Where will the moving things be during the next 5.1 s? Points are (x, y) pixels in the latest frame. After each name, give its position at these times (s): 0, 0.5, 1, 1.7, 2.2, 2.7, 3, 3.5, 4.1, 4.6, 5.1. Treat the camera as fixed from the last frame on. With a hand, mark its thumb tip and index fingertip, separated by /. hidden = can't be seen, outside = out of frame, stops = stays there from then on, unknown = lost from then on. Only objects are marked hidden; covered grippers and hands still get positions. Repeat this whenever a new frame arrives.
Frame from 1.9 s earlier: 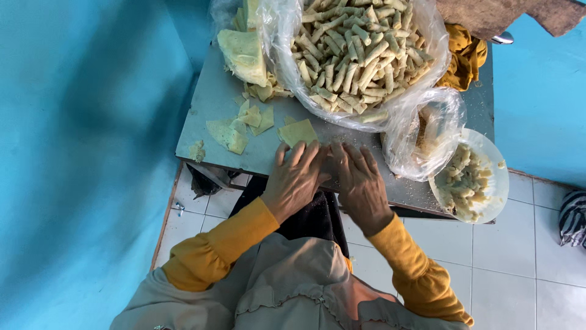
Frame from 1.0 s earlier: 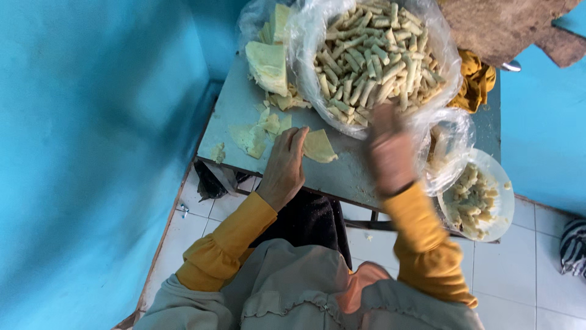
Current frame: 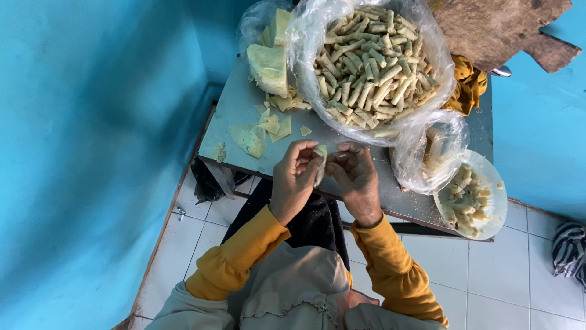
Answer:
thin pastry wrapper: (320, 163) (329, 160) (329, 163) (332, 169) (335, 172) (337, 172) (335, 176) (335, 176) (327, 176) (334, 176) (335, 176)
left hand: (321, 161)/(317, 145) (323, 164)/(320, 149) (310, 156)/(308, 147) (308, 172)/(310, 155) (318, 199)/(318, 190) (320, 199)/(323, 187) (320, 200)/(322, 190) (323, 198)/(324, 190) (323, 198)/(326, 188) (319, 195)/(320, 188) (316, 194)/(317, 185)
right hand: (331, 168)/(340, 149) (336, 170)/(349, 153) (346, 170)/(356, 153) (333, 189)/(328, 185) (451, 209)/(446, 189) (473, 198)/(459, 184) (375, 187)/(354, 163) (359, 171)/(349, 160) (338, 186)/(337, 158) (437, 151)/(430, 144) (418, 134)/(422, 127)

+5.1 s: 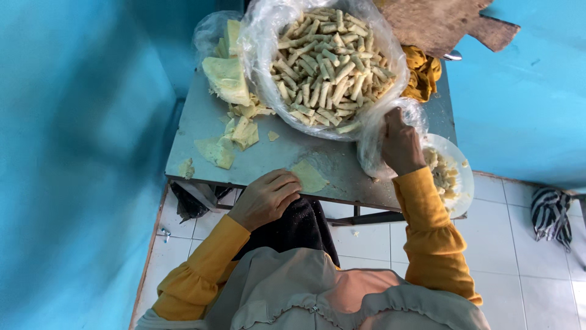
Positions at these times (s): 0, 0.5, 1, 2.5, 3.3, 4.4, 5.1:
torn pastry wrapper scrap: (215, 152) (215, 152) (215, 152) (215, 152) (215, 152) (215, 152) (216, 137)
left hand: (297, 196)/(297, 188) (295, 181)/(287, 172) (299, 176)/(295, 172) (302, 185)/(303, 176) (293, 172)/(298, 164) (230, 156)/(228, 134) (218, 124)/(215, 118)
right hand: (388, 124)/(391, 117) (309, 175)/(311, 163) (328, 178)/(328, 162) (322, 178)/(317, 162) (316, 169)/(321, 144) (318, 146)/(318, 124) (298, 141)/(296, 125)

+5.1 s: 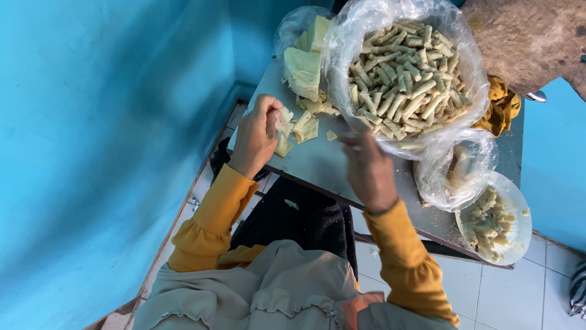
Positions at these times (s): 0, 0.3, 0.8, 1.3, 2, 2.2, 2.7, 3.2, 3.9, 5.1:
stack of wedge-shaped pastry wrappers: (302, 72) (302, 72) (302, 72) (302, 72) (306, 73) (309, 73) (270, 37) (344, 183) (331, 220) (359, 189)
torn pastry wrapper scrap: (283, 124) (292, 127) (304, 122) (342, 124) hidden hidden hidden hidden hidden hidden
left hand: (277, 112)/(275, 106) (286, 115)/(289, 104) (294, 111)/(294, 110) (310, 112)/(316, 105) (313, 85)/(312, 58) (318, 81)/(316, 69) outside/(265, 2) (343, 212)/(348, 208) (318, 209)/(335, 172) (297, 193)/(312, 184)
right hand: (348, 146)/(351, 130) (321, 121)/(317, 99) (325, 117)/(327, 89) (353, 103)/(360, 75) (354, 185)/(365, 160) (363, 198)/(370, 174) (356, 202)/(362, 178) (362, 189)/(378, 162) (341, 225)/(360, 209) (379, 193)/(398, 161)

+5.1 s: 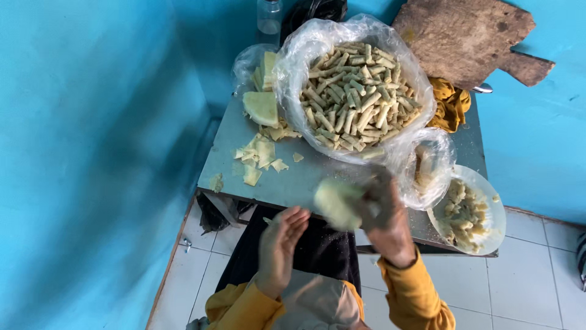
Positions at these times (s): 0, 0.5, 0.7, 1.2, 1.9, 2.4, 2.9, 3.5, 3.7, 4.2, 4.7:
stack of wedge-shaped pastry wrappers: (339, 204) (318, 220) (320, 220) (320, 230) (323, 223) (317, 227) (286, 180) (263, 160) stops
thin pastry wrapper: hidden hidden hidden hidden hidden (338, 225) (398, 209) (345, 215) (342, 217) stops
left hand: (281, 217)/(295, 206) (299, 220)/(315, 217) (314, 228)/(321, 213) (318, 232)/(316, 213) (325, 234)/(320, 220) (315, 228)/(308, 217) (282, 183)/(269, 169) (328, 227)/(330, 219) stops
right hand: (360, 203)/(371, 170) (332, 227)/(345, 198) (331, 228)/(344, 202) (343, 230)/(348, 204) (337, 232)/(353, 206) (343, 232)/(358, 207) (392, 215)/(421, 199) (371, 224)/(354, 198) (360, 225)/(341, 197) (363, 225)/(341, 197) (362, 219)/(348, 191)

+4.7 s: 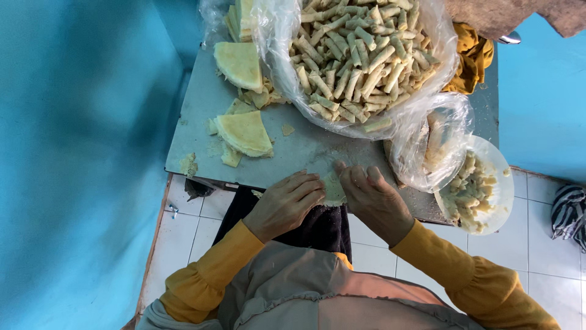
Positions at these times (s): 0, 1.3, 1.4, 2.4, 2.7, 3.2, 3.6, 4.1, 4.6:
thin pastry wrapper: (332, 190) (334, 182) (335, 182) (333, 182) (332, 182) (337, 179) (338, 179) (332, 174) (332, 174)
left hand: (319, 203)/(321, 193) (313, 194)/(317, 186) (314, 194)/(318, 186) (319, 197)/(317, 190) (313, 195)/(317, 190) (329, 205)/(331, 188) (328, 199)/(333, 188) (325, 188)/(329, 182) (327, 189)/(329, 184)
right hand: (357, 189)/(343, 160) (415, 125)/(417, 108) (412, 126)/(416, 110) (352, 195)/(345, 181) (359, 185)/(361, 167) (359, 186)/(357, 160) (358, 187)/(360, 161) (341, 196)/(344, 165) (339, 190)/(340, 165)

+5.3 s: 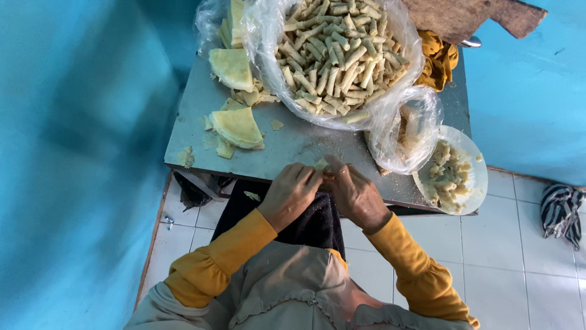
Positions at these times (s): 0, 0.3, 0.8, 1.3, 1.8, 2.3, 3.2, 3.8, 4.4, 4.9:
thin pastry wrapper: hidden hidden hidden hidden hidden hidden (265, 122) (321, 164) (325, 167) (322, 178)
left hand: (314, 184)/(317, 172) (313, 175)/(312, 170) (304, 182)/(309, 167) (313, 191)/(311, 169) (274, 152)/(269, 123) (230, 135)/(233, 116) (244, 138)/(228, 108) (311, 175)/(300, 152) (312, 169)/(316, 165) (305, 187)/(308, 181)
right hand: (330, 177)/(330, 156) (325, 172)/(328, 143) (327, 174)/(324, 147) (333, 190)/(328, 162) (328, 166)/(325, 134) (309, 120)/(303, 97) (280, 119)/(279, 97) (340, 166)/(344, 157) (347, 165)/(341, 152) (459, 190)/(445, 161)

